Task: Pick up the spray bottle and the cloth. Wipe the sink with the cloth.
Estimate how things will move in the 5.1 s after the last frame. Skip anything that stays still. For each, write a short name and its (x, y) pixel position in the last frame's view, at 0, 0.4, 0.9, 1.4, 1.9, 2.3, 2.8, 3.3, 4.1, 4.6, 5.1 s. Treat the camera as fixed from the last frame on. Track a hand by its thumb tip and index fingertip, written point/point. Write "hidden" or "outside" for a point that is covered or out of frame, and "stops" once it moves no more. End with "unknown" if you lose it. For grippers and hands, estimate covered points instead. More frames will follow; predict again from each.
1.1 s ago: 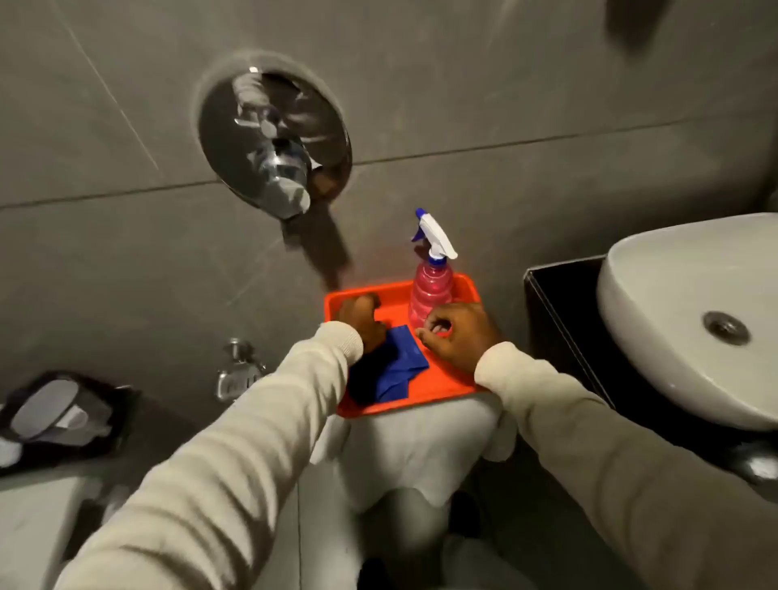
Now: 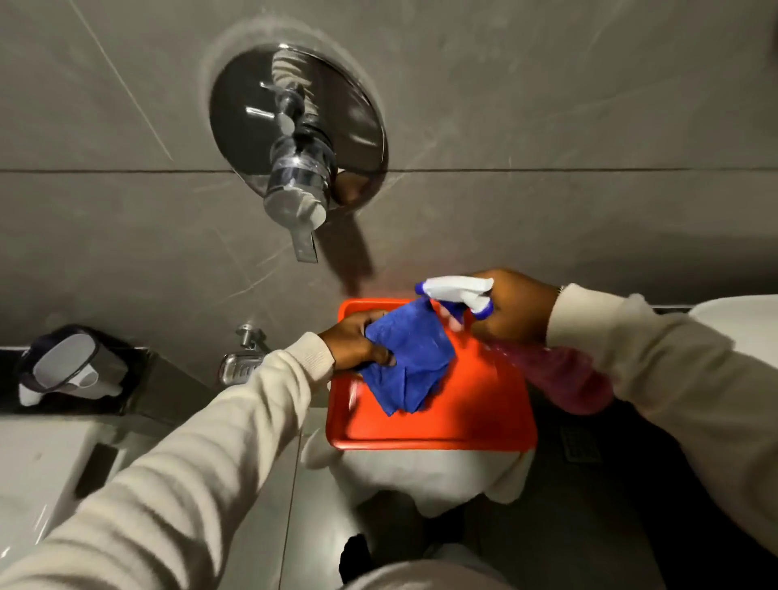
blue cloth: (408, 355) (412, 359) (414, 350) (396, 359) (418, 370) (701, 511) outside outside outside outside outside
pink spray bottle: (529, 353) (565, 396) (571, 391) (475, 310) (470, 301) (451, 308) stops
left hand: (396, 369)/(402, 336) (397, 376)/(413, 333) (399, 369)/(412, 326) (382, 377)/(393, 331) (398, 393)/(412, 336) (654, 527)/(684, 456) outside outside outside outside outside
right hand: (466, 327)/(422, 287) (486, 378)/(452, 327) (483, 373)/(462, 336) (469, 284)/(457, 255) (471, 299)/(507, 277) (710, 527)/(675, 478) outside outside outside outside outside

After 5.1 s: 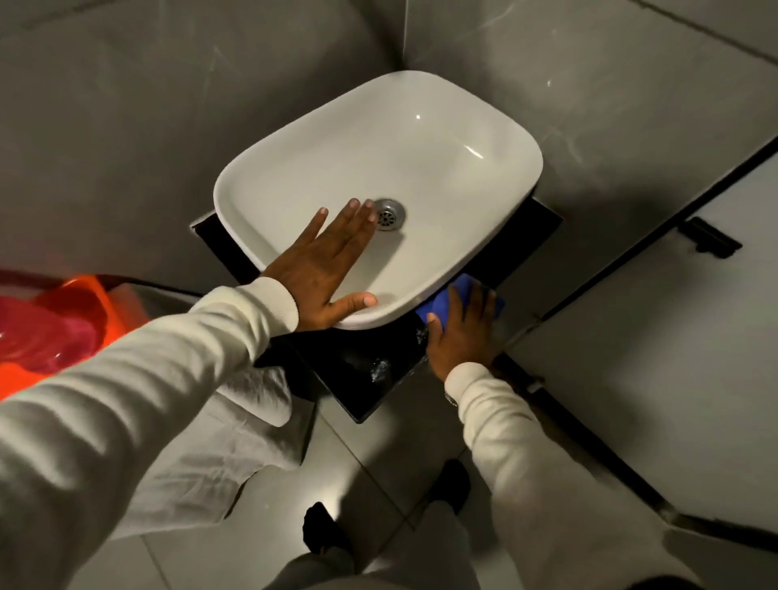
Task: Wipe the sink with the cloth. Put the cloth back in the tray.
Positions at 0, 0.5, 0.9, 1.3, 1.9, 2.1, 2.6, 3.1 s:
blue cloth: (459, 303) (445, 312) (449, 313) (366, 381) (333, 376) (340, 395) (243, 422) outside
left hand: (375, 295)/(372, 218) (340, 279)/(345, 207) (338, 279)/(344, 207) (335, 277)/(340, 201) (300, 276)/(274, 219) (330, 376)/(282, 346) (238, 435)/(224, 415) outside
right hand: (434, 319)/(454, 293) (419, 324)/(447, 295) (419, 323)/(446, 293) (338, 399)/(363, 358) (323, 415)/(304, 365) (353, 409)/(353, 360) (274, 428)/(269, 403) outside

